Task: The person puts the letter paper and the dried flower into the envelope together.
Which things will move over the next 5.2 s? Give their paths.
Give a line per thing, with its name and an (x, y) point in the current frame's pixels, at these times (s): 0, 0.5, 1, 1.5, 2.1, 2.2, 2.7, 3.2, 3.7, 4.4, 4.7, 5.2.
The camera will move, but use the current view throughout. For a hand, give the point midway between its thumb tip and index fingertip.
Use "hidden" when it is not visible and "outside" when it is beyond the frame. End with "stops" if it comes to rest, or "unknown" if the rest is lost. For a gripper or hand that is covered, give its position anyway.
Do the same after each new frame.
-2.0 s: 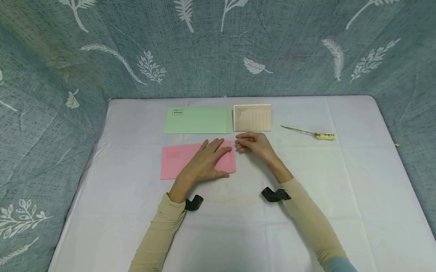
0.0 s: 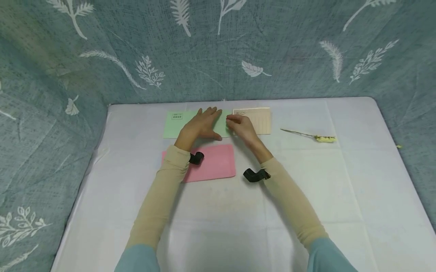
green envelope: (198, 124) (197, 125) (197, 124) (196, 129) (196, 133) stops
left hand: (213, 125) (216, 126) (216, 127) (217, 130) (218, 133) stops
right hand: (219, 119) (218, 120) (218, 119) (214, 124) (215, 126) (215, 125) (215, 125) (229, 120) (246, 116) (262, 120) (259, 123) (256, 123)

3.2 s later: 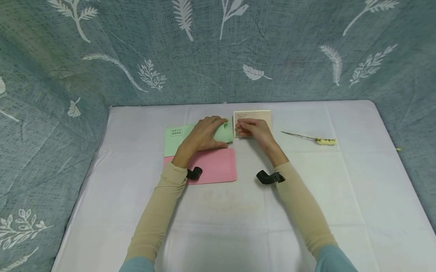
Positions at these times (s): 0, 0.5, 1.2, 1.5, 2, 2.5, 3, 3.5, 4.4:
folded beige letter paper: (253, 124) (253, 124) (253, 124) (253, 124) (251, 124) (250, 122) (251, 121) (247, 124) (244, 131)
right hand: (230, 122) (247, 119) (263, 123) (260, 126) (257, 126) (257, 123) (258, 121) (255, 125) (251, 130)

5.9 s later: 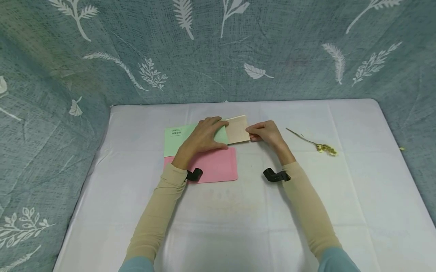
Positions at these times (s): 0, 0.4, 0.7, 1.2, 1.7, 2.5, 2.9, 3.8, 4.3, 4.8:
right hand: (238, 129) (234, 131) (232, 132) (228, 132) (224, 134) (220, 135) (221, 135) (255, 131) (280, 132) (307, 137)

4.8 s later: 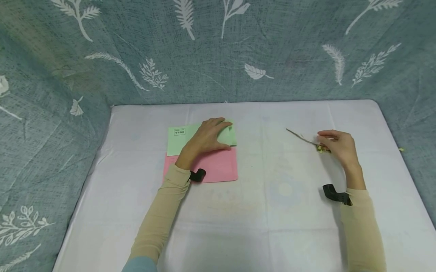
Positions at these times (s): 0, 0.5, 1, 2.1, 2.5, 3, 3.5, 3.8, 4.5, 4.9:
yellow dried flower sprig: (314, 144) (314, 144) (314, 146) (301, 137) (281, 135) (268, 132) (259, 129) (251, 130) (239, 129) (236, 131)
right hand: (306, 135) (318, 142) (315, 147) (298, 137) (279, 133) (266, 128) (258, 127) (251, 127) (235, 127) (229, 129)

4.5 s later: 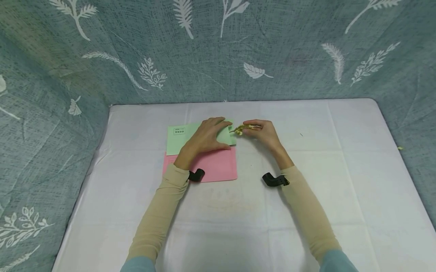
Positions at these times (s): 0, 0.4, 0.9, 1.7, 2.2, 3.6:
right hand: (234, 127) (228, 129) (223, 130) (229, 128) (225, 128) (229, 129)

